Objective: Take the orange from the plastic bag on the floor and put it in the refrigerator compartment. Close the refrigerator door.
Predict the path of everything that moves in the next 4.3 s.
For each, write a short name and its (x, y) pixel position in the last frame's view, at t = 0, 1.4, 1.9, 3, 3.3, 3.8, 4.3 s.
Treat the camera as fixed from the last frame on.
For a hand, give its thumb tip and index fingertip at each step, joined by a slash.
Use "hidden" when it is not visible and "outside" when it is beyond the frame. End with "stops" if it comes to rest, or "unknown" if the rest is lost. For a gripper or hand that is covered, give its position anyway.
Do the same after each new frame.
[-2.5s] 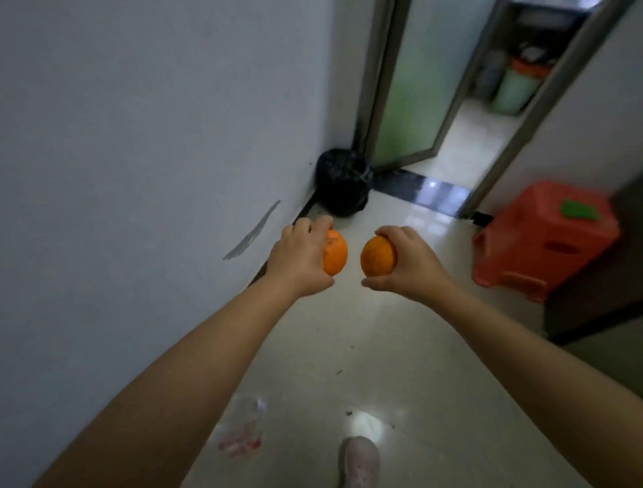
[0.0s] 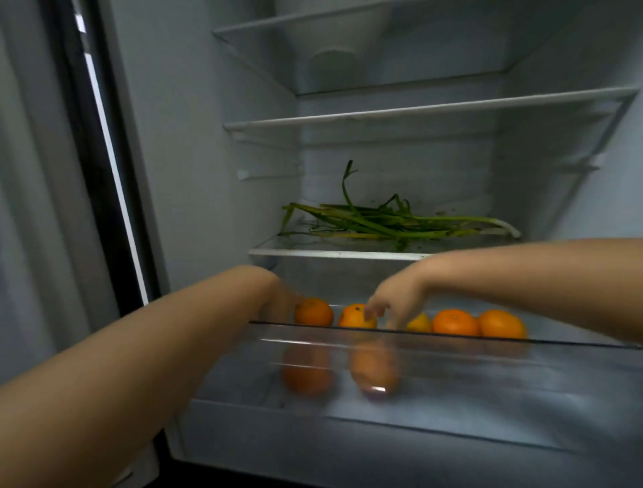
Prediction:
clear plastic fridge drawer: (422, 392) (415, 296) (390, 276) (390, 276) (390, 276) (390, 276) hidden
refrigerator door with wide paper sheet: (35, 221) (35, 221) (42, 246) (194, 316) (216, 273) (178, 209) (261, 180)
left hand: (286, 338)/(297, 309) (211, 321)/(209, 311) unknown
right hand: (380, 339)/(363, 315) (362, 335)/(363, 294) unknown

